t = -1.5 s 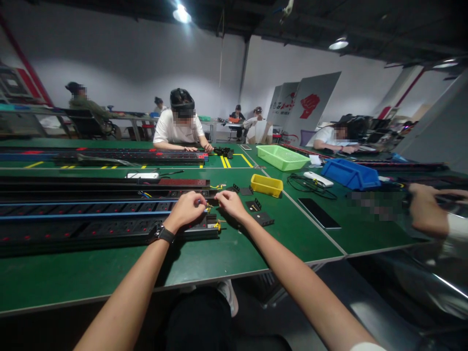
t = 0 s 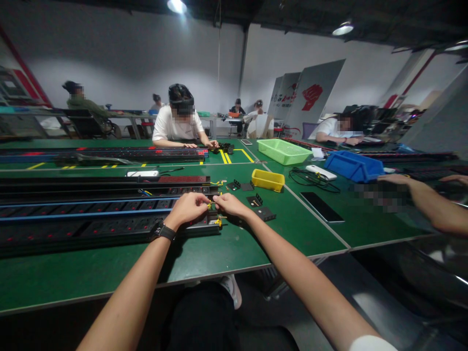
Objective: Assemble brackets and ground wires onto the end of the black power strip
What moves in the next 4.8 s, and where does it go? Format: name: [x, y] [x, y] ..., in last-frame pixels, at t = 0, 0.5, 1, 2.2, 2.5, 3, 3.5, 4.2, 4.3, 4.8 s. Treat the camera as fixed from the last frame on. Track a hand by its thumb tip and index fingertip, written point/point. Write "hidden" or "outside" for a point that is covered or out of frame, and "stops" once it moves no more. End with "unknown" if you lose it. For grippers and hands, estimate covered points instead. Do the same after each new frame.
left hand: [205, 205]/[209, 204] [205, 203]/[207, 205] [205, 203]/[209, 205] [209, 205]/[210, 207] [209, 205]/[210, 208] [204, 203]/[207, 203] [208, 199]/[202, 206] [232, 227]/[225, 239] [259, 268]/[251, 275] [253, 326]/[247, 319]

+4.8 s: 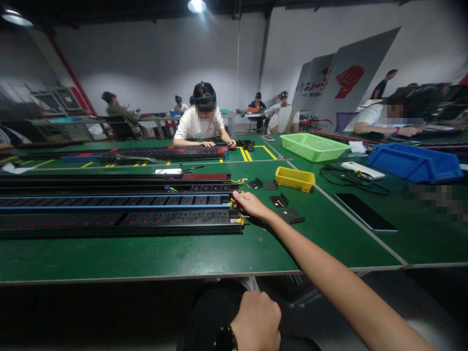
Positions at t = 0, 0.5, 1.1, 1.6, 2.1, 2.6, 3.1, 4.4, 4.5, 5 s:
right hand: [232, 191]/[235, 208] [235, 188]/[238, 204] [240, 192]/[235, 193] [217, 196]/[226, 195] [217, 198]/[230, 196] [218, 198]/[227, 197] [236, 182]/[239, 190] [241, 193]/[247, 201] [241, 195]/[246, 202] [239, 201]/[244, 202]

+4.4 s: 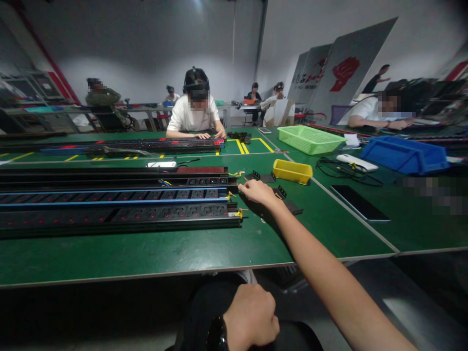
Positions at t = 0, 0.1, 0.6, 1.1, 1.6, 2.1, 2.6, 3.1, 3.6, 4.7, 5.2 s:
right hand: [239, 186]/[245, 195] [239, 188]/[244, 196] [237, 195]/[242, 196] [238, 196]/[241, 195] [243, 193]/[242, 191] [247, 187]/[245, 183] [239, 180]/[237, 180] stops

